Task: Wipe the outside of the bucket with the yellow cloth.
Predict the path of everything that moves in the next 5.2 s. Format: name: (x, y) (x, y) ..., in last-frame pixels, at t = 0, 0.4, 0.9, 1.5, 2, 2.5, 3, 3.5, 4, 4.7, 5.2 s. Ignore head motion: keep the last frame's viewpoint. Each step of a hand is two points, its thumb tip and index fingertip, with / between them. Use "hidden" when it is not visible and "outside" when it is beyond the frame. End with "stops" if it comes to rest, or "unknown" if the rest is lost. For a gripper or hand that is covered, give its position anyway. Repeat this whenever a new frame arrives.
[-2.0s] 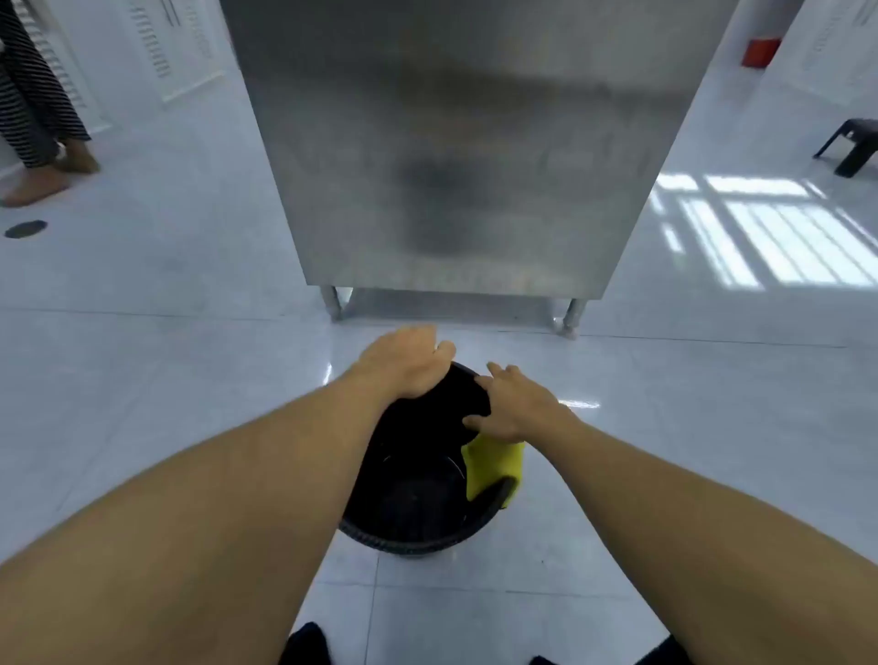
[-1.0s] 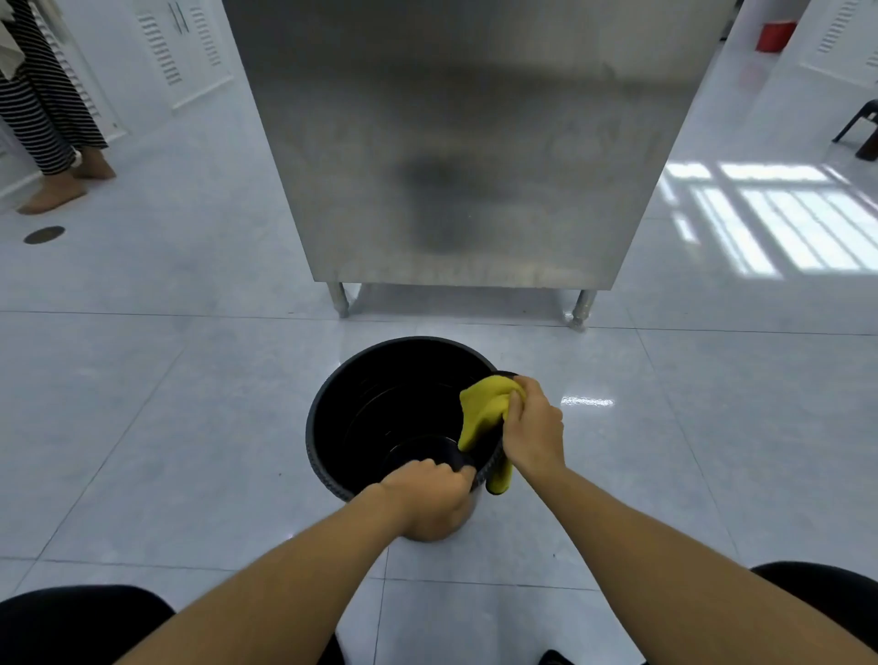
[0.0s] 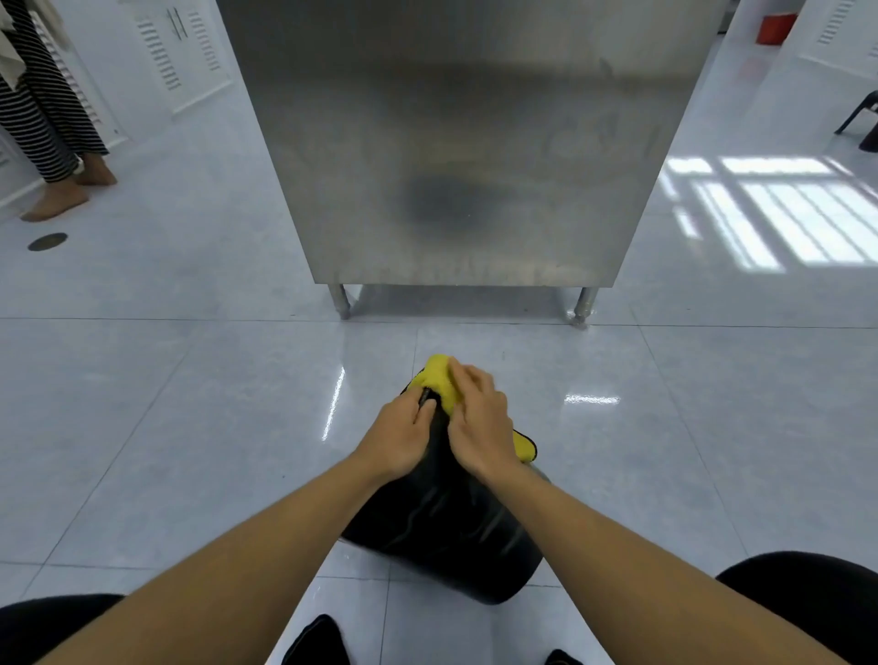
black bucket: (442, 500) (441, 500) (445, 497) (451, 488) (453, 481) (458, 476) (453, 467) (447, 462) (455, 454) stops
yellow cloth: (446, 384) (448, 378) (459, 380) (522, 434) (503, 409) (486, 386) (500, 408) (474, 395) (525, 417) (504, 398) (556, 438)
left hand: (430, 400)/(438, 406) (424, 405)/(428, 404) (423, 400)/(441, 409) (434, 402)/(431, 398) (425, 382)/(429, 410) (449, 386)/(453, 387) (428, 387)/(445, 406) (431, 392)/(449, 410) (439, 378)/(458, 397) (440, 374)/(452, 409) (441, 369)/(414, 416)
right hand: (462, 403)/(451, 361) (484, 385)/(478, 387) (424, 387)/(423, 396) (528, 440)/(524, 440) (486, 409)/(475, 424) (462, 393)/(453, 399) (476, 415)/(480, 403) (447, 422)/(452, 395) (503, 415)/(500, 419) (497, 401)/(492, 420) (548, 433)/(542, 442)

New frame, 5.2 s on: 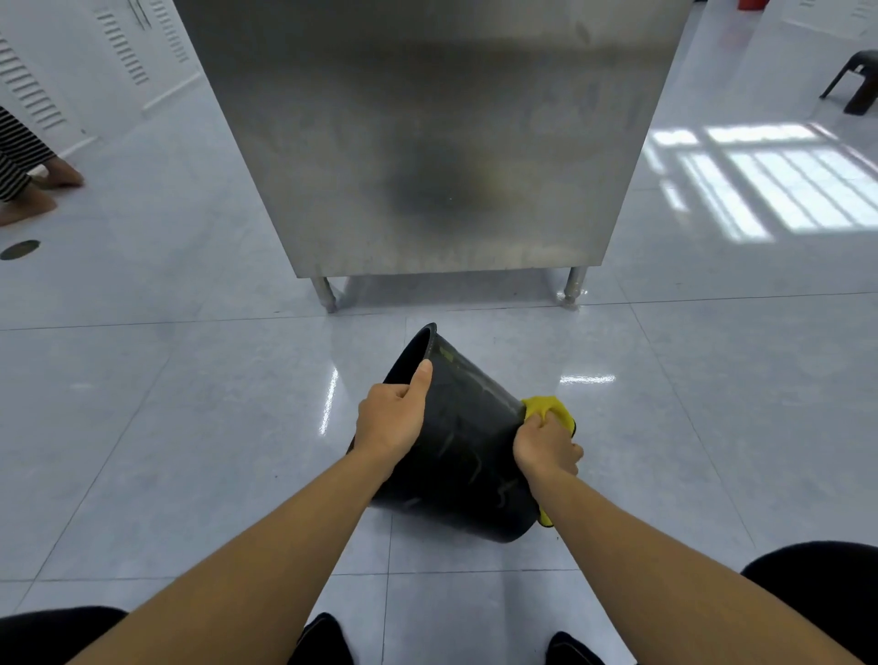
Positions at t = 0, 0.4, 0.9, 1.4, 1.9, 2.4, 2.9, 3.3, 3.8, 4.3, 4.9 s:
yellow cloth: (550, 422) (485, 388) (485, 388) (462, 385) (481, 384) (541, 413) (500, 395) (452, 372) (486, 387) (450, 372) (529, 403)
left hand: (426, 360)/(400, 410) (422, 354)/(409, 401) (411, 372)/(426, 398) (397, 362)/(425, 379) (414, 359)/(425, 375) (397, 360)/(405, 379) (405, 360)/(414, 390) (414, 374)/(436, 355) (408, 378)/(425, 395) (416, 356)/(436, 365) (416, 361)/(421, 361)
right hand: (541, 418)/(536, 428) (459, 393)/(451, 405) (463, 395)/(457, 407) (431, 394)/(425, 395) (463, 394)/(460, 397) (530, 417)/(525, 423) (474, 401)/(470, 402) (422, 393)/(425, 364) (467, 398)/(465, 393) (422, 392)/(423, 366) (521, 417)/(515, 422)

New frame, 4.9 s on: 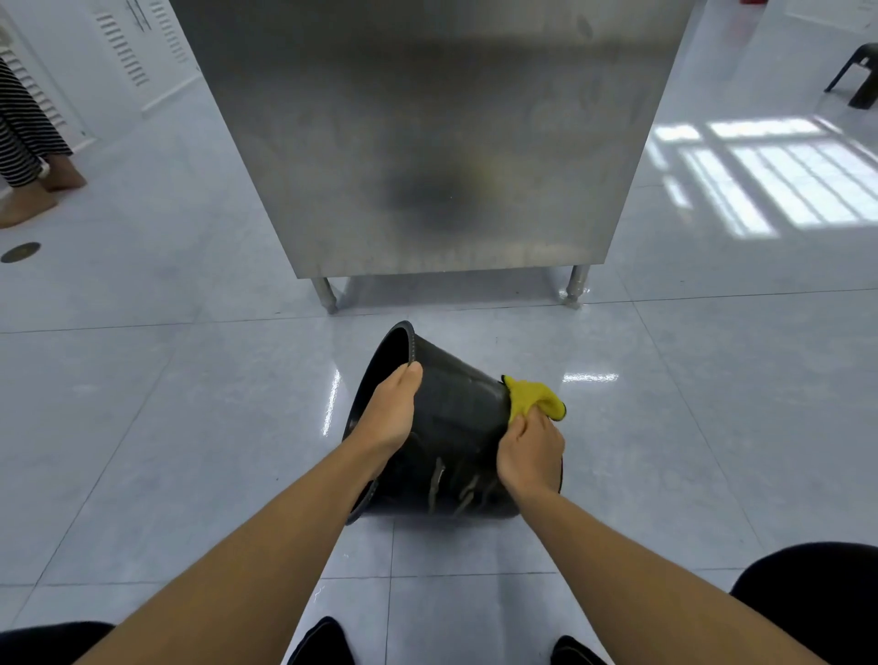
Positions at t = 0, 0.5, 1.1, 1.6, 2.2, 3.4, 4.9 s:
yellow cloth: (532, 403) (519, 401) (459, 371) (494, 388) (441, 377) (456, 384) (463, 375)
left hand: (417, 362)/(422, 362) (412, 355)/(426, 393) (421, 370)/(441, 392) (417, 390)/(443, 394) (406, 362)/(433, 378) (393, 357)/(413, 392) (405, 372)/(431, 376)
right hand: (524, 418)/(518, 423) (495, 412)/(491, 410) (435, 394)/(430, 370) (469, 403)/(469, 390) (416, 405)/(420, 367) (432, 413)/(429, 384) (443, 400)/(449, 369)

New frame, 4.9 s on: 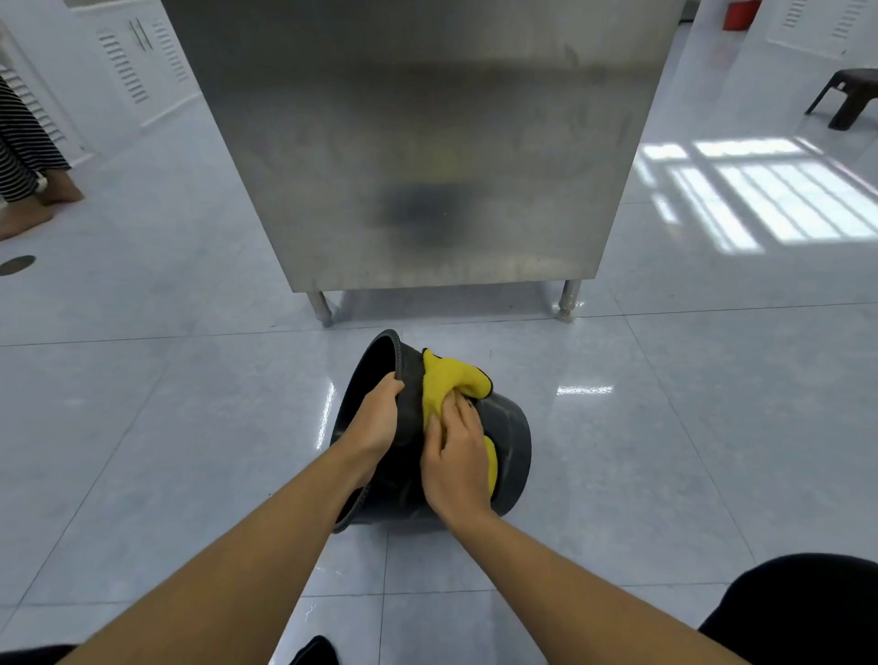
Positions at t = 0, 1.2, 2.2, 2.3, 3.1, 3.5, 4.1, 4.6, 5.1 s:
black bucket: (425, 439) (418, 446) (426, 446) (424, 448) (416, 449) (413, 454) (419, 442) stops
yellow cloth: (456, 389) (428, 393) (441, 394) (454, 396) (508, 426) (451, 401) (462, 396) (479, 406) (483, 406)
left hand: (398, 386)/(424, 390) (383, 386)/(391, 410) (381, 380)/(402, 394) (384, 384)/(396, 399) (382, 365)/(393, 379) (382, 364)/(387, 379) (397, 371)/(406, 393) (386, 370)/(398, 387) (402, 366)/(410, 394)
right hand: (436, 413)/(441, 383) (406, 422)/(402, 391) (421, 423)/(422, 391) (436, 421)/(442, 393) (485, 439)/(483, 427) (426, 424)/(423, 403) (443, 417)/(449, 390) (458, 426)/(457, 410) (470, 422)/(469, 405)

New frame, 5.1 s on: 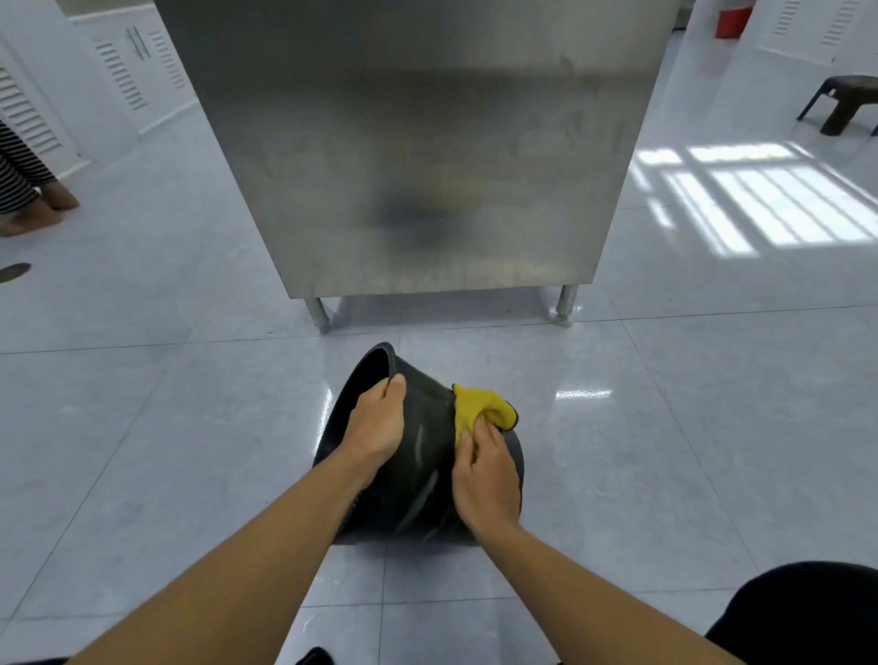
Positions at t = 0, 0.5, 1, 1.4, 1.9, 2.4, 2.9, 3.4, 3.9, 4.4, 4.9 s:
yellow cloth: (481, 413) (522, 451) (436, 403) (439, 396) (456, 407) (438, 387) (503, 433) (436, 396) (428, 393) (446, 397) (513, 431)
left hand: (399, 374)/(407, 401) (398, 361)/(396, 405) (381, 384)/(403, 404) (401, 370)/(414, 401) (379, 386)/(382, 410) (394, 370)/(411, 387) (396, 372)/(406, 396) (383, 377)/(377, 391) (392, 380)/(410, 399) (398, 375)/(417, 396) (380, 374)/(393, 408)
right hand: (468, 429)/(467, 412) (510, 456)/(504, 469) (413, 429)/(409, 413) (418, 423)/(421, 391) (434, 429)/(432, 412) (419, 415)/(421, 382) (492, 441)/(489, 438) (414, 425)/(408, 417) (406, 420)/(412, 388) (423, 421)/(429, 391) (503, 439)/(509, 425)

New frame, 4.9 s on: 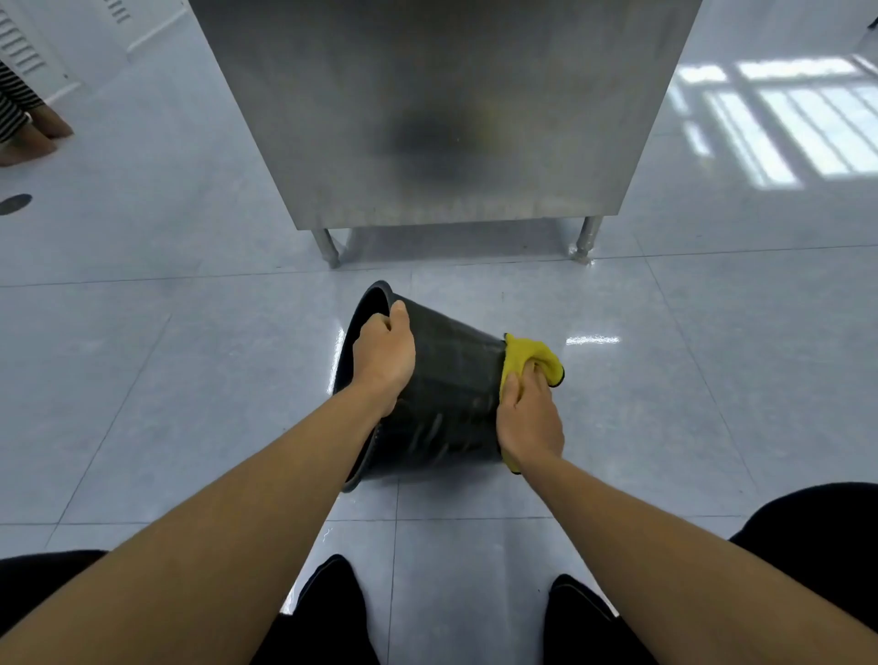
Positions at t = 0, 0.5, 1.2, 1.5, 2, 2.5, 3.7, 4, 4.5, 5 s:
black bucket: (431, 384) (429, 381) (427, 381) (430, 368) (424, 375) (421, 368) (418, 368) (415, 371) (415, 373) (406, 388)
yellow cloth: (528, 365) (498, 347) (458, 329) (514, 360) (451, 325) (523, 375) (476, 336) (503, 357) (460, 330) (509, 387)
left hand: (393, 301)/(407, 337) (382, 310)/(394, 314) (400, 327)/(403, 347) (410, 303)/(416, 330) (396, 296)/(405, 329) (406, 307)/(412, 318) (409, 298)/(427, 329) (402, 292)/(401, 318) (397, 294)/(396, 316) (405, 311)/(407, 330)
right hand: (518, 371)/(524, 359) (473, 364)/(480, 344) (442, 355)/(450, 324) (500, 372)/(515, 350) (430, 358)/(433, 328) (511, 380)/(512, 376) (465, 355)/(475, 326) (484, 367)/(489, 348) (450, 357)/(455, 329) (498, 380)/(483, 391)

